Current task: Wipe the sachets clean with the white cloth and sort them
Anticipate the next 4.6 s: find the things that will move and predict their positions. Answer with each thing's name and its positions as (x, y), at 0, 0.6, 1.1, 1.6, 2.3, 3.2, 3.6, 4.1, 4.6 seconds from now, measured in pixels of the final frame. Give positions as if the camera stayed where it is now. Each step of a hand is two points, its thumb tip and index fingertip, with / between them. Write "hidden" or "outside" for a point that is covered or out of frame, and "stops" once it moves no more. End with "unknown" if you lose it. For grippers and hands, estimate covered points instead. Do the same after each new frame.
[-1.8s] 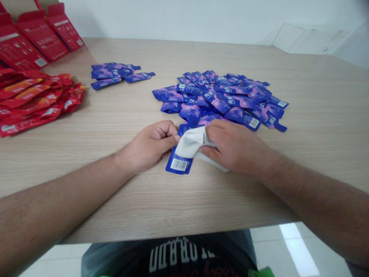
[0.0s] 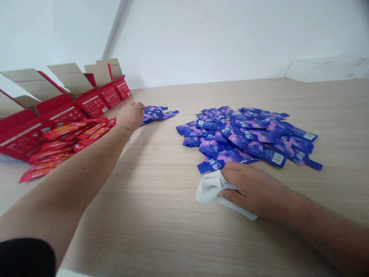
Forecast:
white cloth: (212, 188) (211, 185) (208, 203) (209, 204) (215, 198) (230, 153) (215, 172) (205, 223) (215, 193)
blue-purple sachet: (229, 157) (229, 157) (229, 157) (230, 160) (213, 171) (213, 183) (203, 193) (204, 191) (201, 198)
left hand: (143, 111)/(145, 109) (183, 133)/(185, 132) (193, 153)/(198, 150) (207, 171)/(200, 174) (216, 165)/(209, 164) (210, 166)/(201, 172) (210, 166)/(204, 173) (215, 171)/(209, 178) (215, 172)/(210, 177)
right hand: (221, 189)/(227, 189) (219, 190)/(224, 185) (218, 207)/(222, 200) (218, 207)/(222, 200) (217, 205)/(218, 196) (231, 164)/(231, 153) (225, 180)/(223, 174) (219, 200)/(208, 201) (222, 188)/(211, 184)

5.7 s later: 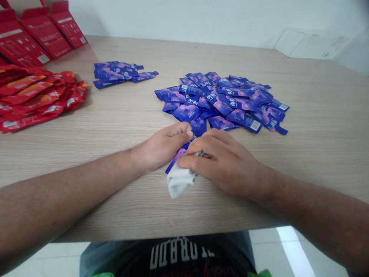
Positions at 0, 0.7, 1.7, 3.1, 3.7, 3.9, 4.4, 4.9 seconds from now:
white cloth: (181, 180) (182, 177) (187, 165) (194, 149) (222, 133) (213, 149) (218, 137) (222, 132)
blue-purple sachet: (182, 153) (181, 153) (180, 155) (180, 160) (178, 143) (176, 157) (192, 143) (192, 143)
left hand: (196, 135)/(189, 141) (195, 134)/(187, 140) (195, 136)/(187, 140) (195, 134)/(188, 141) (190, 132)/(187, 135) (198, 144)/(195, 153) (192, 128)/(191, 135) (190, 131)/(185, 137)
right hand: (198, 160)/(185, 159) (196, 160)/(184, 159) (199, 153)/(188, 151) (203, 143)/(196, 139) (221, 133)/(206, 116) (209, 157)/(194, 134) (210, 131)/(206, 124) (215, 124)/(210, 113)

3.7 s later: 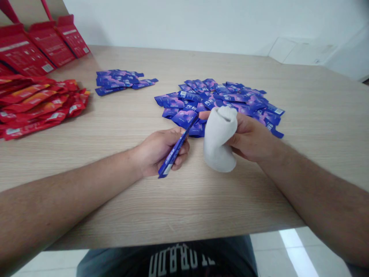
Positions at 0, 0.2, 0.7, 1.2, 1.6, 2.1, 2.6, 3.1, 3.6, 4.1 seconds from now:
white cloth: (220, 138) (211, 153) (216, 141) (220, 136) (190, 154) (183, 172) (196, 144) (184, 170) (194, 149) (179, 175)
blue-purple sachet: (177, 148) (175, 161) (191, 148) (190, 148) (186, 159) (186, 147) (188, 157) (186, 148) (186, 158) (185, 149)
left hand: (189, 136)/(186, 139) (197, 149)/(194, 157) (191, 133)/(189, 139) (189, 136)/(184, 141) (191, 137)/(186, 141) (192, 138)/(186, 141) stops
right hand: (218, 137)/(204, 121) (208, 161)/(192, 139) (208, 136)/(204, 128) (212, 129)/(207, 118) (201, 151)/(192, 147) (197, 158)/(187, 158) (203, 144)/(195, 140) (200, 153)/(188, 151) (201, 146)/(193, 144) (196, 158)/(185, 157)

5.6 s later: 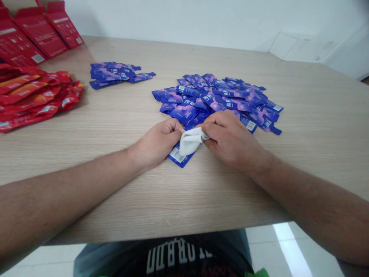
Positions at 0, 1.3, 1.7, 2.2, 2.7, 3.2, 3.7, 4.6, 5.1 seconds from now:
white cloth: (192, 141) (191, 141) (191, 140) (191, 141) (191, 141) (191, 142) (189, 163) (184, 160) (180, 177)
blue-purple sachet: (182, 152) (89, 50) hidden hidden hidden hidden hidden hidden hidden
blue-purple sachet: (184, 113) (184, 113) (184, 113) (184, 113) (182, 115) (175, 113) (179, 140) (180, 154) (179, 155)
right hand: (200, 140)/(193, 136) (204, 138)/(196, 135) (203, 137)/(196, 135) (202, 138)/(195, 134) (202, 139)/(196, 136) (202, 140)/(196, 137) (200, 150)/(189, 149) (197, 149)/(187, 148) (195, 156)/(183, 156)

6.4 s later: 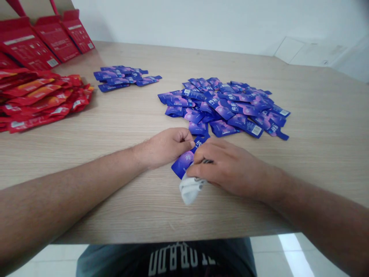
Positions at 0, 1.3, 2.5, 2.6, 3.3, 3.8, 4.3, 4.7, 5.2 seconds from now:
white cloth: (191, 189) (191, 174) (195, 160) (190, 173) (191, 171) (194, 161) (192, 166) (196, 156) (192, 166)
right hand: (202, 165)/(193, 167) (204, 155)/(195, 155) (205, 152)/(198, 152) (204, 154)/(196, 154) (205, 154)/(195, 154) (205, 152)/(198, 152) stops

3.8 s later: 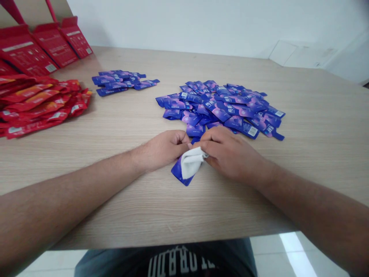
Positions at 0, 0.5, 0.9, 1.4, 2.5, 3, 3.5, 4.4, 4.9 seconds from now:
white cloth: (193, 162) (190, 168) (194, 157) (191, 167) (188, 175) (194, 154) (189, 172) (229, 116) (213, 147)
blue-purple sachet: (181, 167) (179, 164) (184, 167) (179, 165) (180, 162) (185, 167) (181, 162) (188, 140) (180, 149)
left hand: (193, 148)/(189, 152) (194, 148)/(189, 152) (193, 147)/(188, 152) (194, 148)/(188, 152) (194, 148)/(189, 152) (194, 147)/(188, 152) (193, 148)/(189, 152) (186, 133)/(181, 133) (196, 140)/(196, 155)
right hand: (203, 154)/(196, 153) (202, 156)/(194, 156) (203, 155)/(197, 153) (203, 155)/(196, 154) (200, 158)/(193, 156) (203, 154)/(198, 151) (202, 156)/(196, 155) (226, 112)/(222, 104) (208, 153)/(200, 138)

